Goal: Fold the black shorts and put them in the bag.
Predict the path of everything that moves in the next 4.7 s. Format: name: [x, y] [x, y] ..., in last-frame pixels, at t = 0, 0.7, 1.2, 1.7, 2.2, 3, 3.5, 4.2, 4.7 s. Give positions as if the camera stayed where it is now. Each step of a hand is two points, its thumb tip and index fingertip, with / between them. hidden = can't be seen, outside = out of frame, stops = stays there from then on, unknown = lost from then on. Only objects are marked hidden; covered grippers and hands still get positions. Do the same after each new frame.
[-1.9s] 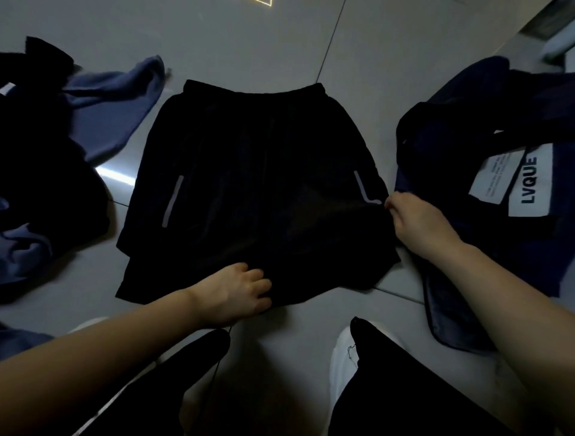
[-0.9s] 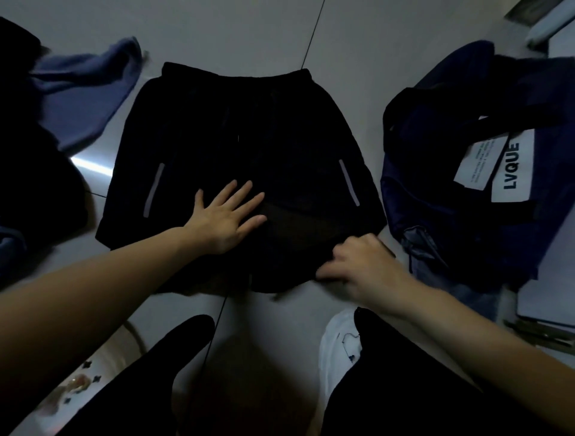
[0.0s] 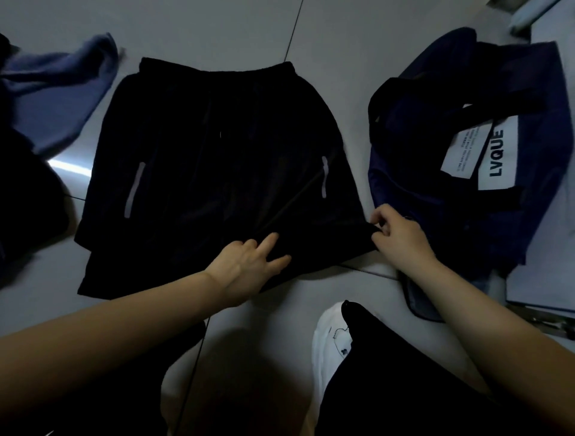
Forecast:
black shorts: [223, 173] [222, 175] [224, 180] [244, 214] [247, 223] hidden hidden hidden hidden
left hand: [272, 271]/[293, 248] [258, 332]/[251, 332] [223, 309]/[244, 289] [228, 200]/[231, 192] [189, 139]/[196, 162] unknown
right hand: [375, 232]/[372, 224] [379, 256]/[362, 245] [329, 228]/[310, 205] [304, 174]/[309, 162] [282, 128]/[296, 144] unknown

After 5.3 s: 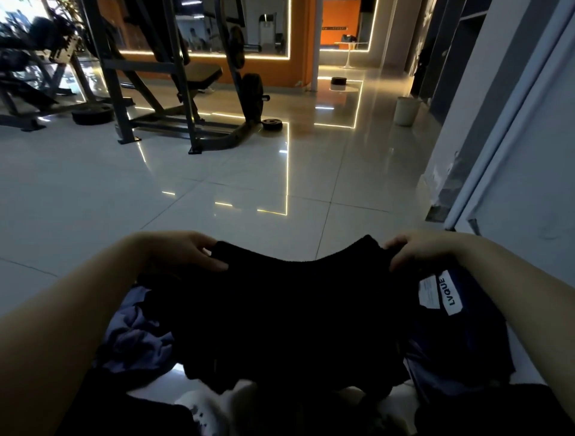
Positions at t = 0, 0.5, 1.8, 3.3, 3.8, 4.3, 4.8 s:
black shorts: [295, 319] [294, 291] [291, 313] [282, 317] [308, 326] [319, 331] [306, 335]
left hand: [230, 279]/[233, 269] [238, 243]/[248, 244] [243, 337]/[239, 316] [239, 307]/[238, 276] [322, 369]/[341, 347] [300, 383]/[309, 366] [274, 386]/[284, 361]
right hand: [392, 271]/[377, 264] [365, 249]/[356, 246] [316, 350]/[316, 336] [270, 304]/[274, 293] [325, 318]/[326, 312] [358, 329]/[366, 308] [324, 361]/[318, 344]

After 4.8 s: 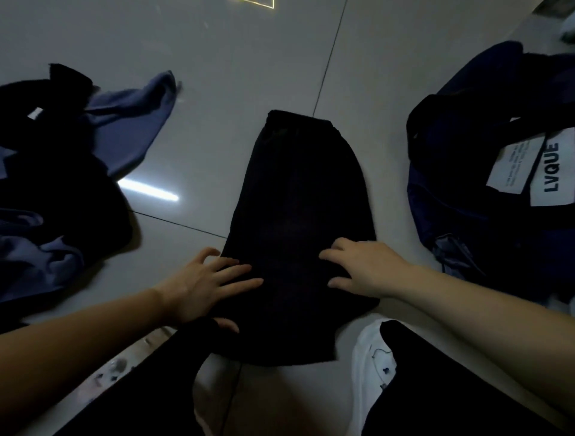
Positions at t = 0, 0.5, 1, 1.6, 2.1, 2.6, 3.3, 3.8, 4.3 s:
black shorts: [298, 241] [287, 260] [290, 260] [275, 200] [277, 188] [274, 187] [276, 218] [282, 221] [275, 225]
left hand: [245, 319]/[261, 274] [277, 206]/[286, 159] [262, 241]/[280, 189] [248, 214]/[253, 178] [217, 310]/[239, 269] [216, 260]/[224, 247] [203, 177]/[189, 152] [250, 246]/[266, 175] [246, 261]/[237, 195]
right hand: [324, 279]/[316, 247] [315, 168]/[326, 163] [343, 178]/[353, 158] [303, 177]/[293, 139] [316, 298]/[296, 254] [307, 246]/[298, 235] [323, 142]/[331, 135] [288, 234]/[292, 162] [300, 265]/[314, 202]

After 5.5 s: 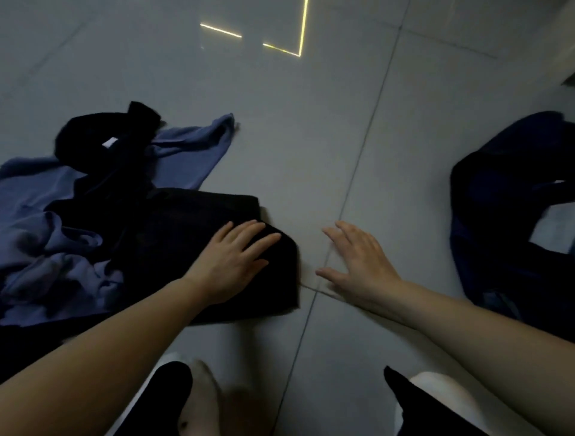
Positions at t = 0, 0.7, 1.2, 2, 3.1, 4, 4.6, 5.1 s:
black shorts: [208, 252] [180, 246] stops
navy duffel bag: [521, 225] outside [497, 214] [329, 205] [357, 236] [344, 236] [366, 219] [362, 213]
left hand: [264, 261]/[270, 239] [441, 281]/[428, 255] [345, 222]/[338, 203] [296, 267]/[293, 225] [330, 268]/[327, 243] [309, 242]/[342, 219] [324, 225]/[327, 217] [261, 202]/[267, 195]
right hand: [321, 269]/[324, 227] [489, 267]/[500, 253] [383, 233]/[380, 234] [347, 180]/[336, 184] [439, 206]/[455, 191] [393, 200]/[413, 206] [461, 156]/[471, 169] [436, 181]/[466, 149]

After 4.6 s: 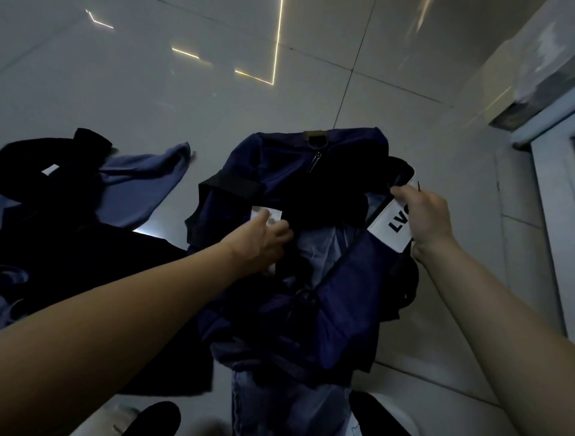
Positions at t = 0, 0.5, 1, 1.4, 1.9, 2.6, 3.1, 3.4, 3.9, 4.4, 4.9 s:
black shorts: [112, 274] [112, 274] [112, 274] [112, 274] [112, 274] [171, 308] [200, 304] [218, 295] [203, 284] [186, 290] [170, 300]
navy duffel bag: [305, 252] [302, 246] [299, 249] [272, 266] [263, 273] [316, 244] [341, 228] stops
left hand: [273, 256]/[277, 247] [203, 235]/[213, 227] [218, 325]/[238, 276] [179, 313]/[182, 321] [151, 340]/[150, 291] [135, 289]/[91, 250] [178, 283]/[125, 259] [197, 273]/[178, 266] [147, 251]/[185, 261] [128, 287]/[155, 290] [126, 276]/[113, 272]
right hand: [392, 191]/[399, 205] [375, 213]/[401, 183] [339, 323]/[336, 285] [312, 354]/[292, 337] [240, 368]/[234, 326] [249, 287]/[227, 270] [207, 334]/[231, 287] [215, 300]/[246, 272] [191, 265]/[196, 263] [189, 257]/[207, 215] [162, 312]/[139, 282]

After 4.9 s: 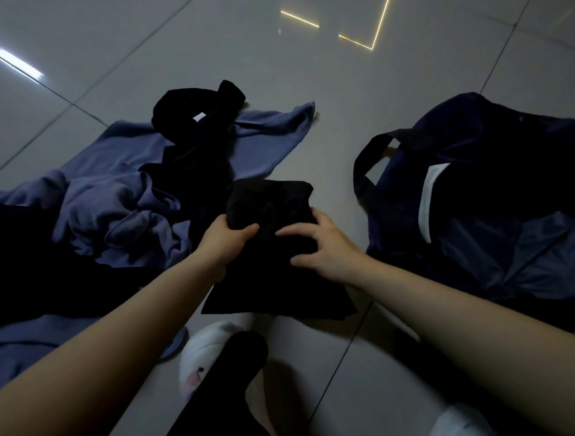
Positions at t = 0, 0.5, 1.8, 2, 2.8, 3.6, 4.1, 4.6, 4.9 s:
black shorts: [274, 252] [309, 235] [541, 256] [500, 234] [390, 261] [332, 250] [366, 239] [400, 260] [384, 254]
navy duffel bag: [481, 211] [481, 211] [495, 225] [488, 228] [420, 249] [379, 255] [380, 239] [390, 241] [382, 239]
left hand: [259, 222]/[245, 216] [317, 256]/[314, 207] [442, 247]/[456, 211] [449, 229]/[421, 229] [326, 253]/[336, 211] [309, 242]/[295, 200] [320, 226]/[317, 159] [399, 300]/[377, 239] [364, 268]/[369, 241]
right hand: [289, 261]/[273, 229] [298, 216]/[321, 175] [504, 218]/[501, 201] [485, 196]/[486, 179] [379, 261]/[375, 223] [315, 268]/[340, 208] [367, 246]/[355, 206] [400, 253]/[411, 219] [396, 224]/[395, 191]

